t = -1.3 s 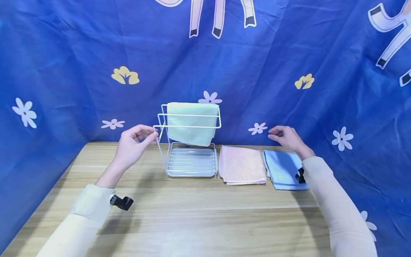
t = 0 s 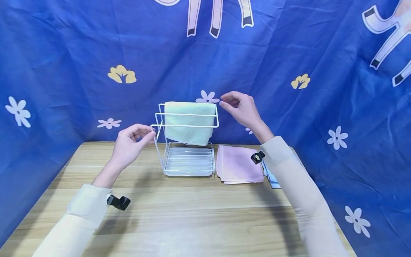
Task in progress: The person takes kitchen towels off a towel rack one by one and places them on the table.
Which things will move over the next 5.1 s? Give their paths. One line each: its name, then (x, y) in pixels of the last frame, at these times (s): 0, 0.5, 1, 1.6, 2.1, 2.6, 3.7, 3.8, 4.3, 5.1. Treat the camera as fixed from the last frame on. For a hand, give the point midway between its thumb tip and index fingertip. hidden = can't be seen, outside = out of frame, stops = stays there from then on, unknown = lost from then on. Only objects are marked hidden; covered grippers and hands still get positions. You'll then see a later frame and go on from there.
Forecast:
light green towel: (189, 122) (189, 122) (189, 122) (189, 122) (190, 123) (190, 122) (195, 114) (196, 113) (201, 108) (211, 97)
right hand: (210, 101) (191, 99) (185, 101) (180, 106) (180, 106) (181, 105) (190, 94) (191, 93) (198, 89) (216, 79)

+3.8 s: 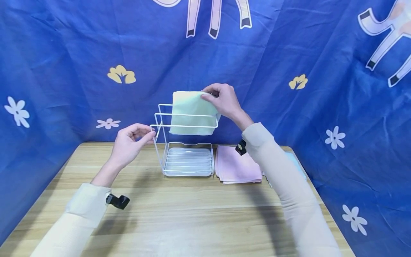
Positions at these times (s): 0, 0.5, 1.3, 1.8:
light green towel: (195, 113) (199, 107) (210, 97) (219, 94)
right hand: (190, 94) (197, 89) (215, 79) (226, 74)

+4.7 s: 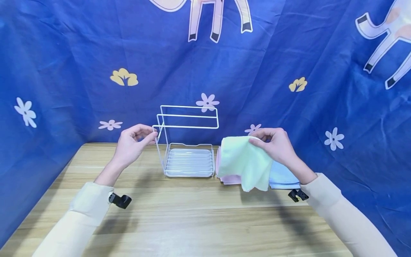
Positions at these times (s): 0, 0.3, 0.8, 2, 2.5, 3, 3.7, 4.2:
light green towel: (245, 161) (241, 168) (230, 180) (195, 211) (180, 228) (182, 227) (184, 222) (184, 216)
right hand: (240, 139) (234, 147) (222, 159) (185, 191) (171, 208) (176, 202) (177, 193) (178, 187)

